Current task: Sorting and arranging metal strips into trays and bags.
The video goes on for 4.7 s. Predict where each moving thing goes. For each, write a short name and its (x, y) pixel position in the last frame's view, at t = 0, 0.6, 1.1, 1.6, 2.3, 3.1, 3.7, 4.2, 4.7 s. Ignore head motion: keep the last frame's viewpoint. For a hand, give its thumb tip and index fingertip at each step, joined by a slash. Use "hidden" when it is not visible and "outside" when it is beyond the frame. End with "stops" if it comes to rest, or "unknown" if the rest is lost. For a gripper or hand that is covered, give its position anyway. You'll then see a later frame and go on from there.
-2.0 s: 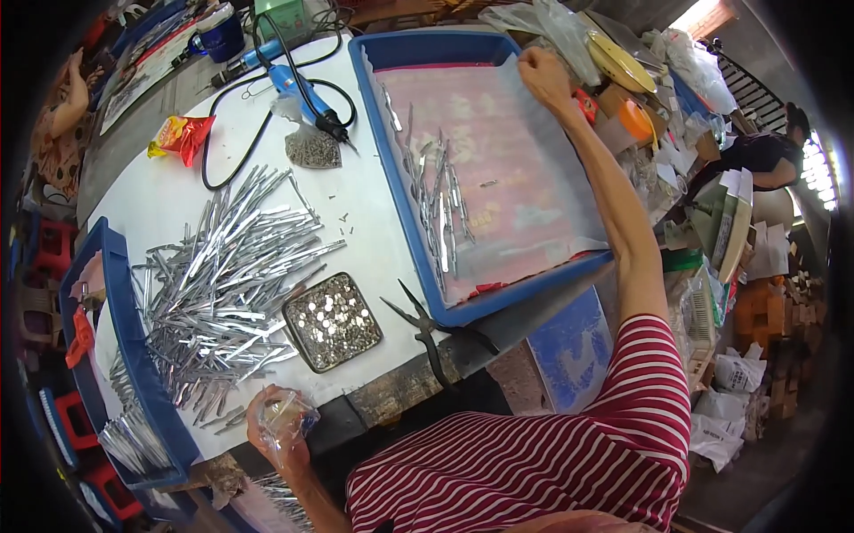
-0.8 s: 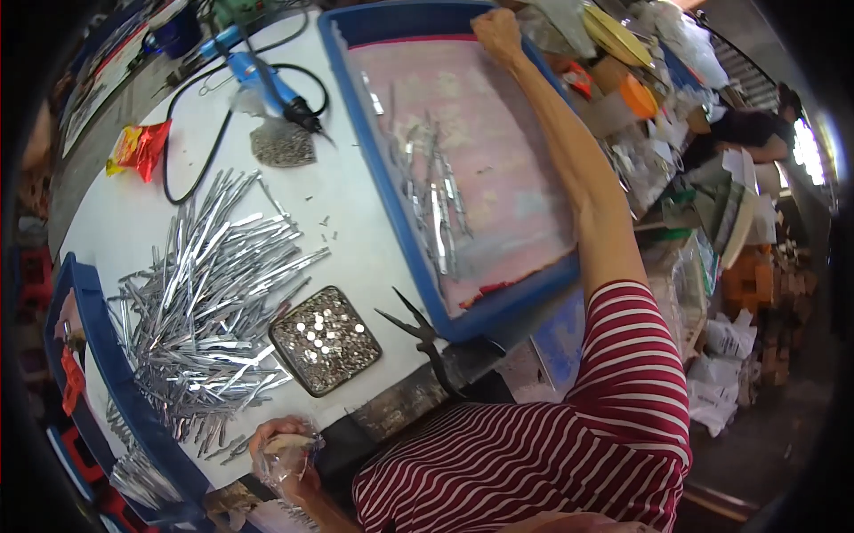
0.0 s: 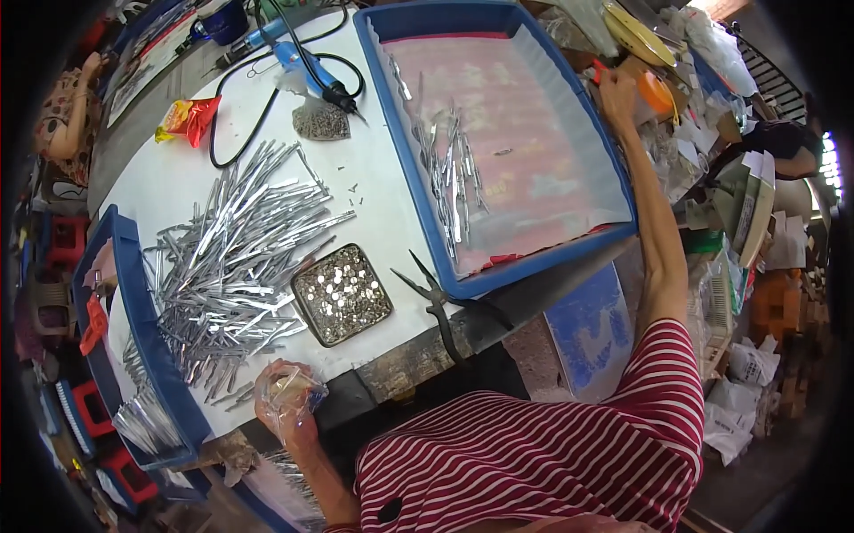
clear plastic bag with snack: (290, 394) (297, 397) (299, 392) (306, 384) (310, 371) (303, 379) (310, 372) (306, 381) (304, 385)
small bunch of metal strips: (399, 80) (404, 82) (410, 89) (440, 88) (232, 270) hidden hidden hidden hidden
large bunch of metal strips: (447, 163) (447, 163) (447, 163) (447, 163) (447, 163) (447, 142) (454, 147) (463, 134) (489, 139)
right hand: (602, 77)/(602, 78) (398, 69)/(408, 68) (400, 63)/(413, 52) (438, 65)/(447, 71) (215, 263)/(229, 249) (417, 132)/(452, 121) (431, 125)/(455, 105) (444, 117)/(471, 102) (482, 113)/(494, 116)

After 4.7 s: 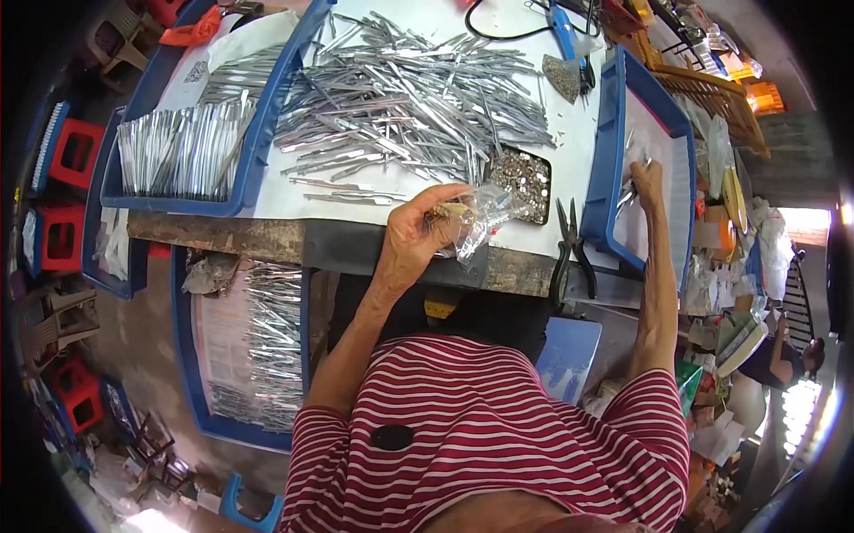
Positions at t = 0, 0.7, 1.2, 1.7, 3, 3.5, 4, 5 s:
clear plastic bag with snack: (470, 219) (458, 221) (476, 223) (465, 221) (445, 224) (456, 227) (473, 223) (452, 224)
large bunch of metal strips: (632, 181) (454, 69) hidden hidden hidden hidden hidden hidden
left hand: (465, 227)/(466, 190) (450, 223)/(451, 192) (465, 228)/(467, 194) (455, 225)/(457, 192) (445, 226)/(439, 192) (452, 228)/(450, 193) (466, 228)/(463, 194) (443, 225)/(448, 191)
right hand: (633, 164)/(635, 172) (428, 54)/(441, 43) (459, 20)/(434, 39) (434, 43)/(428, 33) (610, 125)/(622, 130) (613, 131)/(631, 130) (633, 137)/(638, 140) (646, 183)/(644, 186)

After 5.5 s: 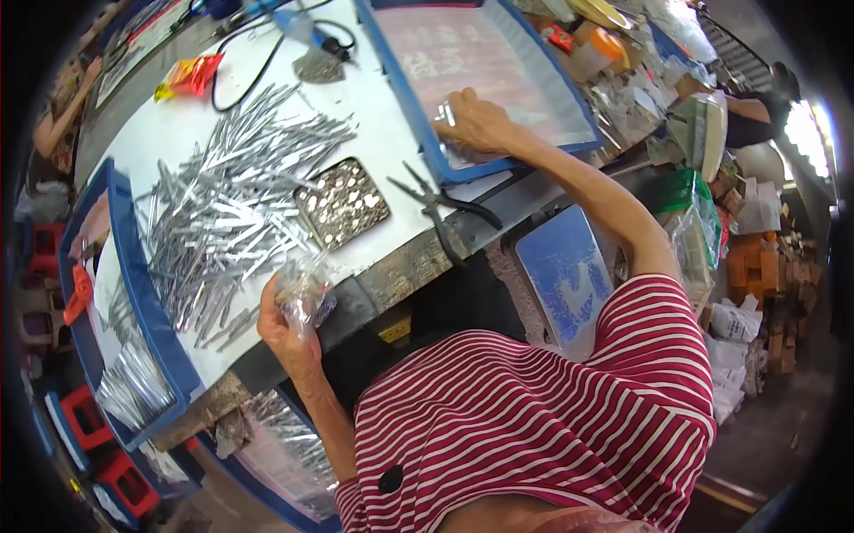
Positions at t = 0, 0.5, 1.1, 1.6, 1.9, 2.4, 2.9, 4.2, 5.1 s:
bunch of a few metal strips: (451, 131) (457, 144) (457, 132) (455, 123) (397, 61) (270, 126) hidden hidden hidden
right hand: (431, 127)/(456, 107) (439, 138)/(445, 109) (439, 125)/(440, 105) (438, 102)/(444, 94) (366, 56)/(376, 70) (262, 123)/(260, 112) (438, 72)/(445, 77) (453, 90)/(452, 88) (413, 93)/(418, 80)

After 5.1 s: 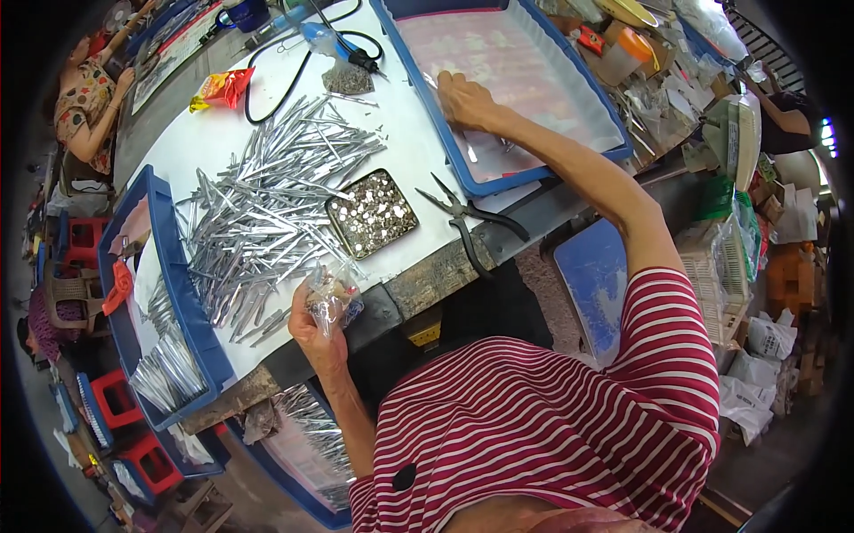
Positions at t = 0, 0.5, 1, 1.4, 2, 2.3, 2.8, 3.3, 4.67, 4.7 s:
thin metal strip: (434, 85) (472, 58) (305, 166) hidden hidden hidden hidden hidden hidden hidden
thin metal strip: (470, 147) (470, 147) (470, 147) (470, 147) (470, 147) (449, 141) (453, 144) (384, 131) hidden hidden
right hand: (445, 102)/(450, 89) (473, 66)/(472, 72) (299, 167)/(304, 160) (367, 64)/(368, 63) (464, 76)/(469, 74) (460, 105)/(463, 103) (448, 106)/(467, 94) (444, 60)/(431, 58) (498, 131)/(501, 122) (498, 130)/(500, 121)

